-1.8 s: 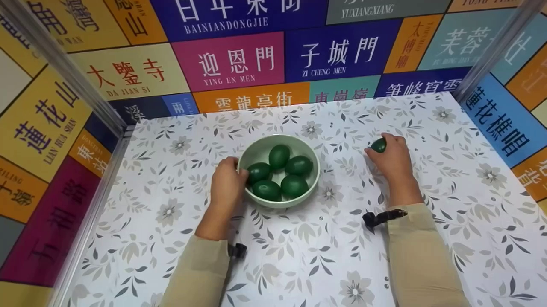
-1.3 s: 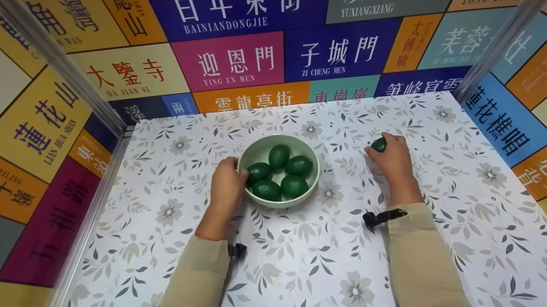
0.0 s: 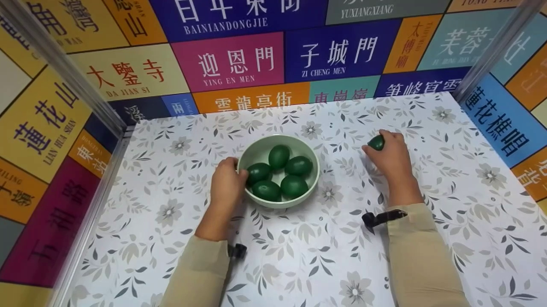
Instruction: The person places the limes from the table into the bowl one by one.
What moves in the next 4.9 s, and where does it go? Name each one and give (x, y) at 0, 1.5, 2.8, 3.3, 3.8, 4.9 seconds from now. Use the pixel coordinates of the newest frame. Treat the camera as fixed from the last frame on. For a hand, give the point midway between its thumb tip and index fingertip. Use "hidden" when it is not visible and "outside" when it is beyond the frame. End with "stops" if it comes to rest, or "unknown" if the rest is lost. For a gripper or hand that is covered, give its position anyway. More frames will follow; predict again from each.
dark green lime: (377, 143) (364, 137) (341, 139) (332, 142) (322, 145) (294, 161)
right hand: (377, 134) (362, 127) (339, 129) (329, 133) (319, 137) (292, 152)

